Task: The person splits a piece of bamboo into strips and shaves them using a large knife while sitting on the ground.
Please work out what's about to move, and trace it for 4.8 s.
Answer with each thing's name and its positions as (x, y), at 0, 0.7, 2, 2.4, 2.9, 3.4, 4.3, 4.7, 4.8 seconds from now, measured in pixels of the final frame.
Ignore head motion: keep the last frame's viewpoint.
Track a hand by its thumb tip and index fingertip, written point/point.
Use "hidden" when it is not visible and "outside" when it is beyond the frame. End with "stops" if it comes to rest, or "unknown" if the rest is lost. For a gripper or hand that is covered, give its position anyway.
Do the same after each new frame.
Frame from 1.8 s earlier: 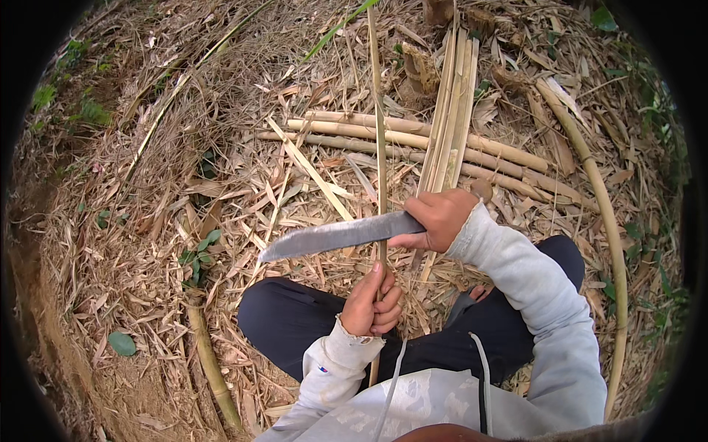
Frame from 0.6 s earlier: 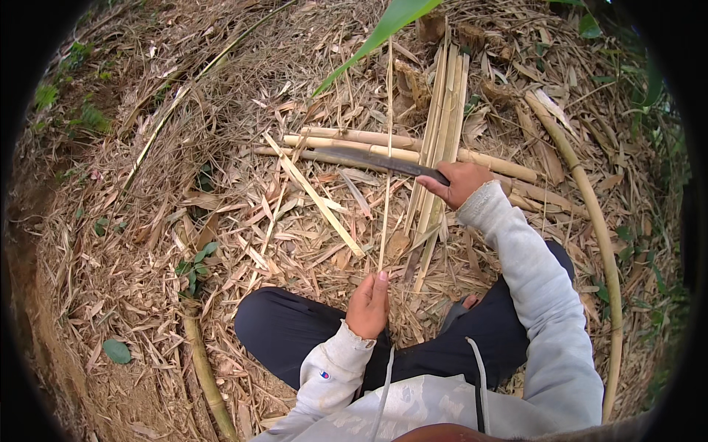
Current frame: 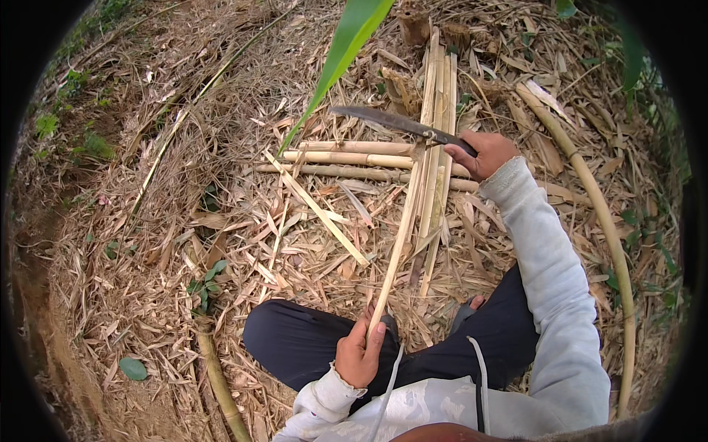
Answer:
large knife with wooden handle: (415, 128) (482, 84) (372, 204) (375, 168) (399, 125) (354, 231) (354, 266) (358, 201) (354, 230)
long flat bamboo strip: (410, 204) (398, 202) (190, 239) (204, 273) (307, 275) (362, 210) (352, 218) (363, 222) (363, 222)
left hand: (378, 323)/(375, 337) (345, 368)/(342, 379) (240, 248)/(270, 236) (246, 321)/(196, 299) (278, 311)/(281, 342) (351, 237)/(366, 251) (354, 269)/(361, 288) (357, 273)/(368, 300) (357, 276)/(368, 303)
right hand: (446, 149)/(466, 147) (487, 91)/(502, 117) (362, 254)/(383, 231) (365, 234)/(387, 213) (383, 159)/(408, 170) (380, 246)/(403, 226) (376, 276)/(393, 239) (389, 206)/(411, 197) (383, 226)/(406, 209)

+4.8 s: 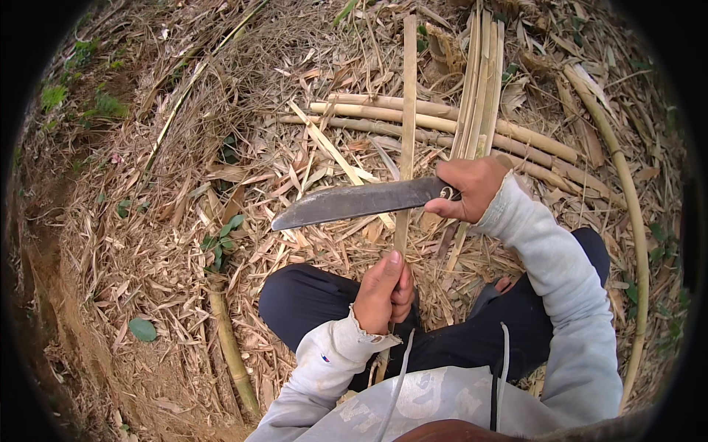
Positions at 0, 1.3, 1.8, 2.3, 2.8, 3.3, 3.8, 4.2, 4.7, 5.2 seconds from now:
large knife with wooden handle: (393, 196) (509, 90) (405, 167) (412, 142) (393, 223) (397, 208) (449, 102) (469, 78) (496, 73) (402, 204)
long flat bamboo strip: (405, 188) (418, 208) (412, 209) (419, 189) (402, 187) (407, 184) (424, 198) (432, 197) (416, 202) (406, 195)
left hand: (393, 250)/(401, 281) (404, 273)/(413, 296) (392, 239)/(420, 251) (401, 200)/(433, 227) (389, 210)/(404, 216) (396, 222)/(407, 244) (408, 247)/(417, 269) (418, 252)/(426, 275) (400, 242)/(410, 273) (397, 244)/(409, 275)
right hand: (428, 196)/(451, 179) (510, 75)/(492, 118) (412, 192)/(435, 196) (418, 196)/(422, 191) (417, 243)/(441, 214) (425, 223)/(448, 193) (466, 131)/(476, 142) (483, 97)/(496, 121) (501, 81)/(504, 120) (414, 221)/(442, 197)

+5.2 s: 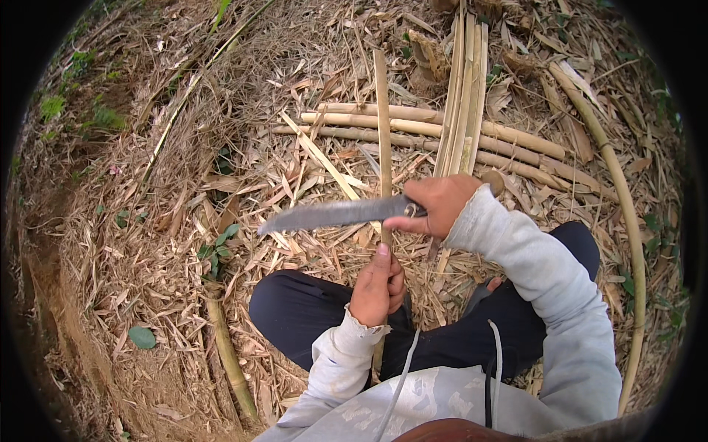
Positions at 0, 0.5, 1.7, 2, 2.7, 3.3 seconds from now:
large knife with wooden handle: (382, 208) (455, 99) (482, 99) (391, 174) (380, 203) (417, 177)
long flat bamboo strip: (386, 199) (395, 215) (401, 208) (388, 205) (385, 220) (380, 222)
left hand: (379, 246)/(393, 275) (381, 236)/(391, 273) (383, 245)/(411, 266) (386, 244)/(404, 253) (374, 246)/(402, 260) (330, 365)/(305, 294)
right hand: (393, 222)/(422, 199) (444, 104)/(451, 137) (463, 93)/(451, 116) (407, 198)/(423, 196) (381, 238)/(394, 241) (386, 166)/(403, 187)

